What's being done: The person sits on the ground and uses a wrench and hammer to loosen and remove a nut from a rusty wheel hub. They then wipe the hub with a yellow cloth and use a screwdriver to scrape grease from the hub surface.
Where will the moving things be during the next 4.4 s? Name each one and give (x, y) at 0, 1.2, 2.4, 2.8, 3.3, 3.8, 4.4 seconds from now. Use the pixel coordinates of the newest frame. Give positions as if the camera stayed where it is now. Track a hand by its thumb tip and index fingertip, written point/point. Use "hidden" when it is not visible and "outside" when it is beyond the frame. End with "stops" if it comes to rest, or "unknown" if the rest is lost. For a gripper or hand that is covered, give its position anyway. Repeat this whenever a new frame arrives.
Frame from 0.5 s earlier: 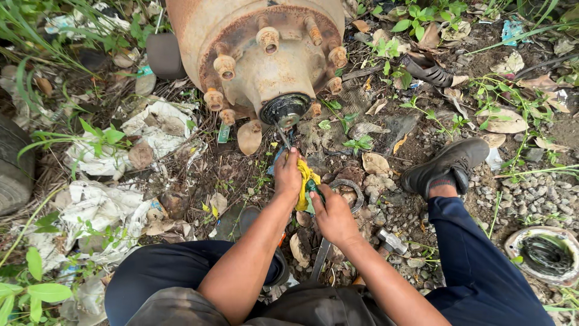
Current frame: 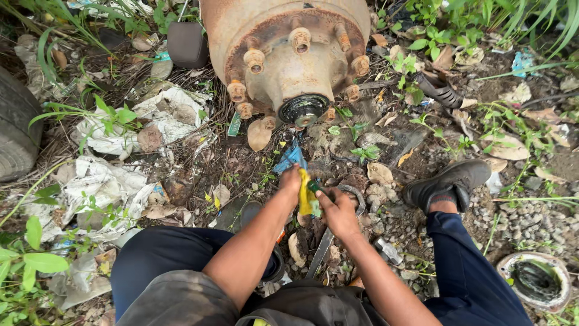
green-handled screwdriver: (308, 180) (321, 192) (334, 179) (330, 171) (310, 175) (315, 176) (312, 182)
yellow cloth: (305, 192) (324, 185) (335, 181) (333, 178) (317, 180) (316, 183) (316, 185)
left hand: (298, 164)/(307, 175) (315, 154)/(311, 160) (334, 146)/(339, 158) (325, 142)/(331, 154) (306, 144)/(311, 159) (313, 147)/(320, 160) (307, 150)/(311, 157)
right hand: (321, 197)/(320, 196) (325, 194)/(315, 206) (336, 195)/(331, 197) (327, 191)/(330, 197) (313, 191)/(311, 200) (322, 189)/(313, 203) (321, 190)/(317, 205)

